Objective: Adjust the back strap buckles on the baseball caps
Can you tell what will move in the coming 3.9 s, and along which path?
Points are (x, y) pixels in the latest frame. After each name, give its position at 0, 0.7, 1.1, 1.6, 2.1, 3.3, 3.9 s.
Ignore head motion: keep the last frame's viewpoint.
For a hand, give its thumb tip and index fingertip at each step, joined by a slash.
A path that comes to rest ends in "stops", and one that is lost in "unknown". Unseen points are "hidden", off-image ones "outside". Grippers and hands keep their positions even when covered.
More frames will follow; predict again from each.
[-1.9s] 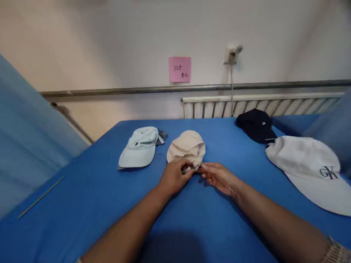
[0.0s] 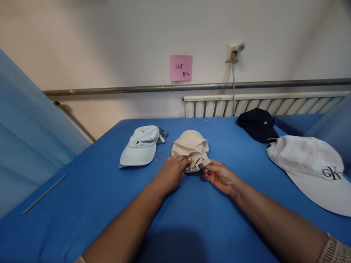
left hand: (185, 168)/(191, 166) (179, 159)/(178, 160) (189, 165)/(193, 162) (197, 169)/(199, 163) (197, 169)/(198, 161) (198, 171)/(197, 169) (200, 172)/(196, 173)

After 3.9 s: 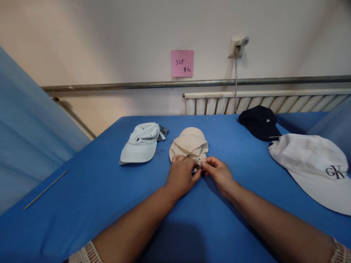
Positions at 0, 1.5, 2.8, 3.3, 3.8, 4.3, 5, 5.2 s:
left hand: (200, 170)/(196, 171) (198, 171)/(196, 171) (197, 167)/(198, 160) (196, 166)/(197, 160) (196, 169)/(198, 156) (196, 164)/(200, 162) stops
right hand: (201, 162)/(203, 165) (199, 167)/(201, 166) (197, 167)/(201, 169) (196, 168)/(201, 171) (200, 169)/(197, 165) (203, 163)/(200, 162) (204, 165)/(201, 165) (200, 170)/(200, 162)

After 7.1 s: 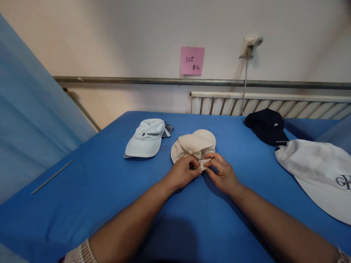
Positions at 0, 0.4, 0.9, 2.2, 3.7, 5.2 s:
left hand: (202, 171)/(199, 169) (198, 167)/(196, 170) (195, 169)/(192, 173) (197, 170)/(193, 171) (202, 174)/(200, 168) (197, 165)/(204, 166)

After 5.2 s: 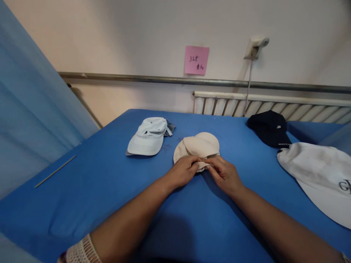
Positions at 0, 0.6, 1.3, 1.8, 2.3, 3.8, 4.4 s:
left hand: (199, 164)/(205, 165) (204, 171)/(205, 166) (203, 164)/(200, 163) (205, 167)/(202, 166) (205, 168)/(205, 165) (205, 163)/(201, 164) (198, 159)/(197, 158)
right hand: (208, 167)/(204, 163) (209, 166)/(209, 171) (208, 168)/(207, 170) (206, 167)/(208, 171) (208, 165)/(211, 170) (208, 166)/(210, 165) (212, 172)/(210, 173)

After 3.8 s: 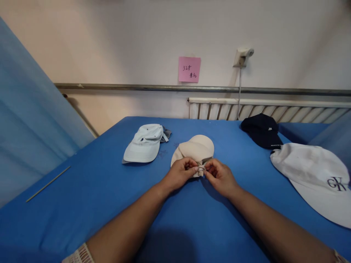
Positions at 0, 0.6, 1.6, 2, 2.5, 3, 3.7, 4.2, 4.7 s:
beige baseball cap: (193, 152) (192, 152) (196, 154) (196, 155) (195, 155) (196, 155) (196, 156) (196, 156) (197, 160)
left hand: (201, 169)/(197, 169) (194, 164)/(193, 164) (194, 179)/(198, 177) (206, 184)/(206, 174) (200, 177)/(203, 174) (202, 178)/(204, 171) (204, 176)/(204, 175) (207, 179)/(202, 176) (199, 169)/(196, 170)
right hand: (205, 171)/(206, 170) (209, 177)/(206, 178) (213, 171)/(213, 174) (213, 173)/(213, 176) (208, 173)/(210, 178) (211, 173)/(213, 178) (213, 177)/(210, 178) (209, 177)/(209, 179) (211, 184)/(212, 183)

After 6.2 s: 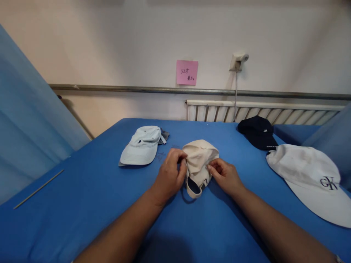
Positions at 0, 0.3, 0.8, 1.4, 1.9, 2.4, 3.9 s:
beige baseball cap: (200, 162) (201, 161) (202, 162) (202, 162) (202, 162) (199, 165) (191, 163)
left hand: (184, 161)/(188, 158) (186, 168)/(189, 167) (188, 164)/(189, 160) (189, 171)/(188, 164) (194, 162)/(189, 168) (184, 155)/(181, 163) (174, 151)/(170, 157)
right hand: (208, 167)/(210, 170) (207, 170)/(209, 171) (207, 167)/(212, 171) (205, 170)/(211, 174) (204, 172)/(211, 176) (215, 166)/(218, 173) (210, 175)/(211, 174)

